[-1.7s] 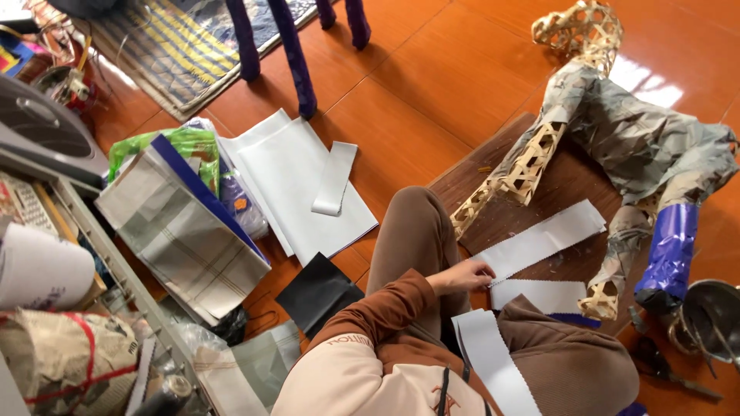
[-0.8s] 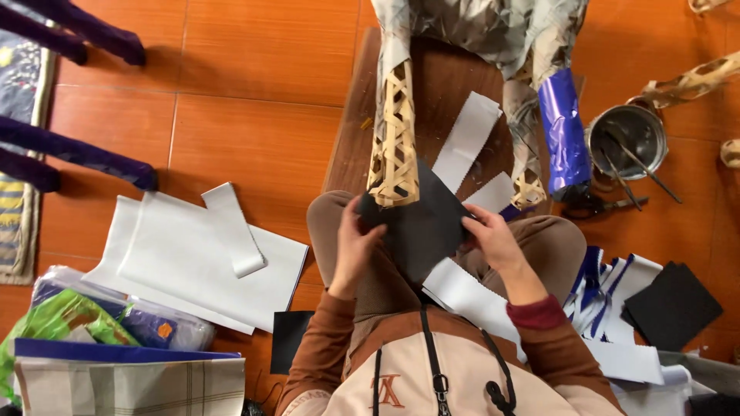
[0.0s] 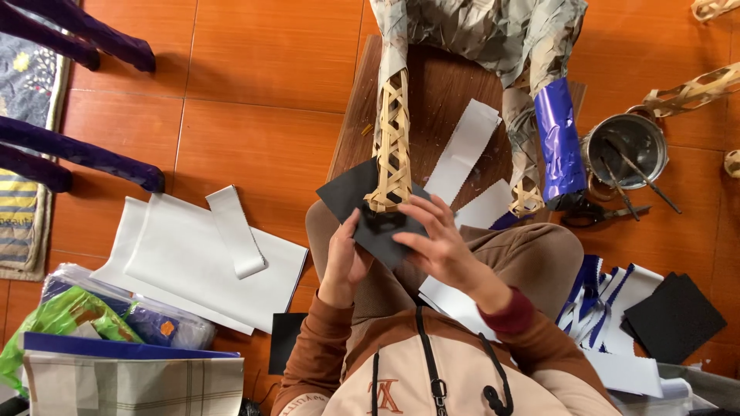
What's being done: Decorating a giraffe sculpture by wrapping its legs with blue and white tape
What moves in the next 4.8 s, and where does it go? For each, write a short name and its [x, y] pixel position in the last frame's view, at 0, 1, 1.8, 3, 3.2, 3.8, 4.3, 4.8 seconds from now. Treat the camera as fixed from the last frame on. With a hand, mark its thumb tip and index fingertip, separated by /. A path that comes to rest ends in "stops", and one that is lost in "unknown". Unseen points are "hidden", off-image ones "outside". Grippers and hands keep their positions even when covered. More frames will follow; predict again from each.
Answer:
woven bamboo and paper giraffe sculpture: [468, 29] [462, 35] [445, 46] [441, 44] [441, 39] [442, 40] [486, 46] [466, 71]
black paper square: [370, 220] [381, 207] [393, 224] [404, 212] [403, 210] [399, 208] [412, 211] [392, 210]
left hand: [352, 210]/[368, 204] [400, 200]/[361, 167] [390, 196]/[394, 184] [408, 188]/[413, 189] [407, 186]/[412, 193] [406, 177]/[416, 181] [420, 179]/[427, 188] [396, 177]/[401, 186]
right hand: [396, 252]/[392, 233] [391, 190]/[396, 178] [393, 198]/[392, 185] [407, 193]/[398, 193] [408, 182]/[405, 180] [393, 155]/[403, 134] [396, 143]/[415, 112] [467, 235]/[474, 233]

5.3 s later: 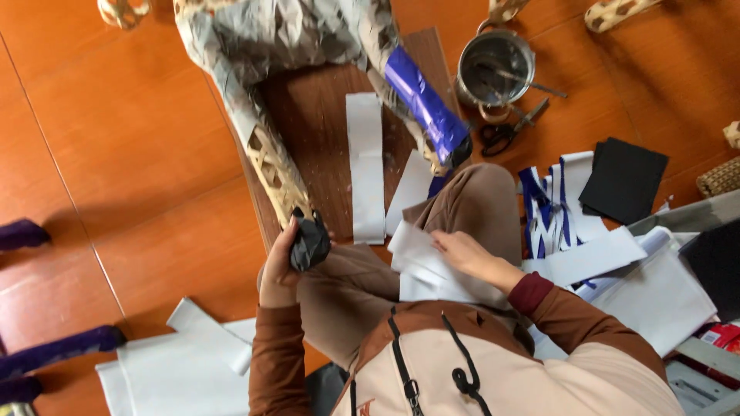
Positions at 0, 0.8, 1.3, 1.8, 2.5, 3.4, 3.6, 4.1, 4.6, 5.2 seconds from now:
woven bamboo and paper giraffe sculpture: [295, 40] [293, 32] [289, 43] [307, 59] [295, 72] [309, 76] [301, 80] [312, 76] stops
black paper square: [309, 243] [302, 259] [314, 250] [323, 241] [301, 240] [300, 253] [315, 247] [323, 249] stops
blue and white tape strip: [445, 266] [554, 146] [482, 132] [359, 253] [341, 260] [341, 246] [338, 244] [345, 219] stops
left hand: [290, 217]/[304, 227] [285, 238]/[304, 233] [300, 231]/[316, 224] [314, 208]/[320, 202] [274, 224]/[282, 219] [276, 230]/[306, 232] [315, 225]/[305, 230] [312, 226]/[300, 230] [292, 230]/[301, 242] [292, 234]/[297, 239]
right hand: [430, 249]/[429, 244] [492, 75]/[493, 72] [505, 95]/[500, 88] [339, 237]/[327, 211] [317, 233]/[299, 208] [307, 253]/[288, 224] [318, 232]/[293, 211] [352, 219]/[350, 237] [338, 217]/[352, 222] [334, 222]/[330, 222]

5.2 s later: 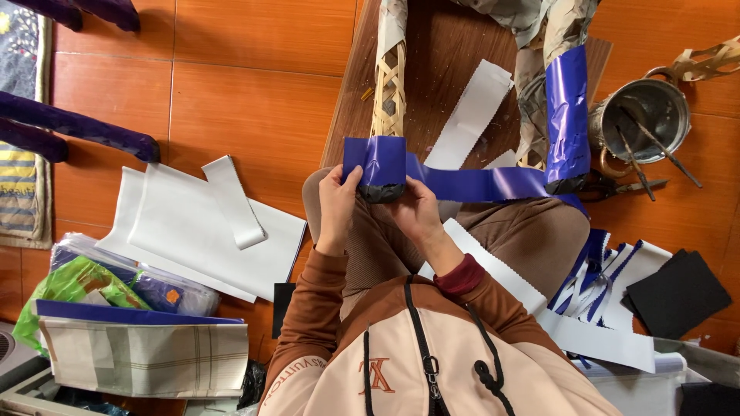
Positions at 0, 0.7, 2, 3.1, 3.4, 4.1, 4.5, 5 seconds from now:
woven bamboo and paper giraffe sculpture: [480, 9] [480, 9] [489, 3] outside [477, 1] outside outside outside
blue and white tape strip: [451, 184] [453, 178] [468, 189] [399, 163] [308, 124] [400, 136] [390, 137] [426, 142]
left hand: [359, 165]/[362, 172] [378, 161]/[368, 150] [404, 183]/[379, 152] [352, 169]/[337, 138] [300, 97]/[259, 71] [385, 140]/[362, 122] [398, 152]/[378, 132] [396, 152]/[365, 116]
right hand: [404, 175]/[401, 174] [401, 170]/[401, 173] [432, 185]/[415, 175] [385, 150]/[387, 139] [369, 153]/[396, 120] [404, 137]/[406, 159] [404, 137]/[411, 147] [460, 149]/[448, 168]

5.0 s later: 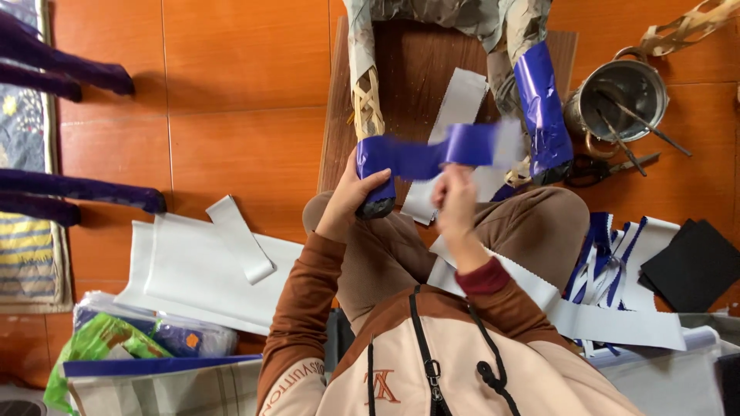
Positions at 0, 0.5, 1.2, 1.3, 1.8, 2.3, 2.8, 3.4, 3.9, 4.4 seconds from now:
woven bamboo and paper giraffe sculpture: [439, 14] [440, 6] outside [438, 1] [433, 0] outside outside outside outside outside
black paper square: [376, 209] [375, 214] [371, 213] [366, 216] [352, 215] [356, 220] [364, 218] [363, 220] [354, 207] [357, 208]
blue and white tape strip: [422, 158] [388, 160] [331, 143] [333, 120] [396, 136] [361, 161] [361, 166] [350, 140] [362, 116] [364, 118]
left hand: [396, 170]/[364, 143] [383, 161]/[369, 147] [300, 123]/[249, 101] [335, 104]/[304, 80] [373, 155]/[344, 129] [385, 158]/[350, 126] [384, 153]/[351, 123] [316, 74]/[258, 39] [380, 99]/[347, 64] [382, 119]/[342, 96]
right hand: [454, 160]/[445, 179] [369, 152]/[391, 135] [360, 157]/[376, 129] [351, 170]/[379, 130] [383, 145]/[381, 159] [372, 128]/[367, 137] [362, 121]/[375, 118] [355, 116]/[367, 119] [377, 108]/[374, 114] [390, 122]/[396, 126]

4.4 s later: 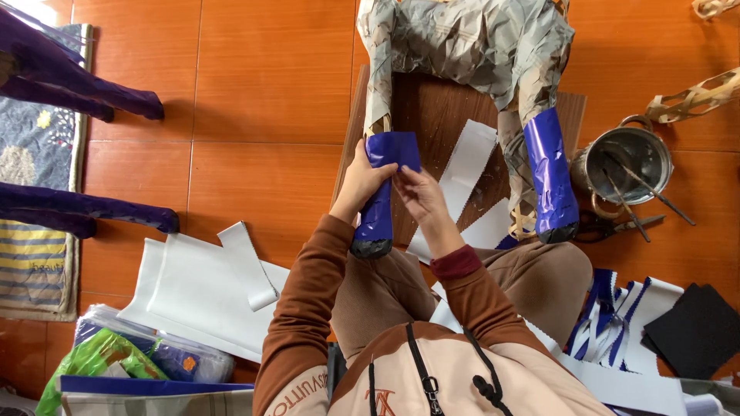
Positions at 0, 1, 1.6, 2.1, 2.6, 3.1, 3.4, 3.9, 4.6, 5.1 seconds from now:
woven bamboo and paper giraffe sculpture: [462, 49] [467, 55] [442, 53] [455, 49] [450, 43] [454, 38] [458, 42] [465, 54] [476, 51] [465, 45]
black paper square: [371, 248] [374, 252] [349, 252] [356, 253] [354, 254] [353, 256] [370, 246] [390, 247] [396, 255] [388, 254]
blue and white tape strip: [384, 162] [379, 193] [355, 192] [364, 195] [362, 198] [360, 199] [374, 189] [391, 193] [398, 204] [390, 204]
blue and white tape strip: [549, 347] [549, 347] [563, 353] [564, 367] [612, 242] [580, 199] [605, 191] [479, 194] [467, 165] [465, 149]
left hand: [402, 166]/[364, 140] [368, 155]/[378, 161] [350, 148]/[362, 156] [360, 148]/[361, 165] [361, 154]/[361, 164] [353, 156]/[356, 162] [364, 145]/[376, 156] [350, 136]/[377, 151] [371, 153]/[369, 156] [372, 164]/[370, 166]
right hand: [409, 167]/[414, 171] [372, 140]/[398, 113] [471, 305]/[467, 289] [458, 306]/[460, 286] [597, 211]/[599, 213] [577, 150]/[575, 156] [635, 165]/[633, 153] [429, 163]/[414, 143] [426, 162]/[406, 184] [401, 149]/[409, 159]

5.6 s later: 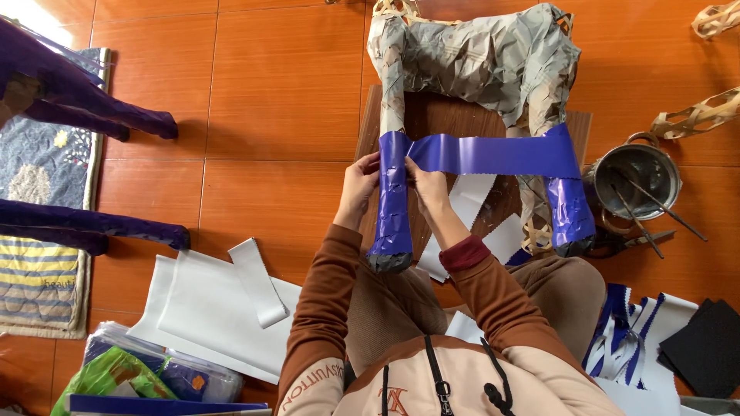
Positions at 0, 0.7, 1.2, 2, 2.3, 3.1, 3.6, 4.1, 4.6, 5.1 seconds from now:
woven bamboo and paper giraffe sculpture: [472, 60] [462, 68] [464, 70] [458, 66] [456, 60] [461, 58] [452, 60] [451, 64] [461, 61] [457, 59]
black paper square: [390, 262] [381, 272] [383, 273] [367, 275] [367, 272] [368, 278] [361, 283] [355, 287] [362, 288] [362, 292]
blue and white tape strip: [393, 208] [384, 221] [386, 227] [371, 236] [370, 226] [373, 226] [367, 230] [361, 233] [367, 234] [367, 235]
blue and white tape strip: [480, 155] [472, 157] [483, 150] [331, 90] [381, 103] [434, 146] [351, 137] [372, 64] [377, 107] [351, 120]
left hand: [387, 167]/[381, 151] [403, 161]/[371, 141] [406, 164]/[377, 142] [394, 89]/[389, 79] [397, 124]/[390, 105] [399, 154]/[366, 132] [393, 148]/[351, 117] [395, 96]/[384, 43] [396, 135]/[364, 115] [395, 136]/[362, 110]
right hand: [400, 159]/[404, 163] [406, 160]/[406, 177] [393, 137]/[384, 146] [366, 160]/[378, 141] [403, 136]/[401, 140] [397, 135]/[392, 138] [360, 122]/[363, 129] [370, 135]/[373, 127] [400, 136]/[397, 148] [369, 90]/[368, 111]

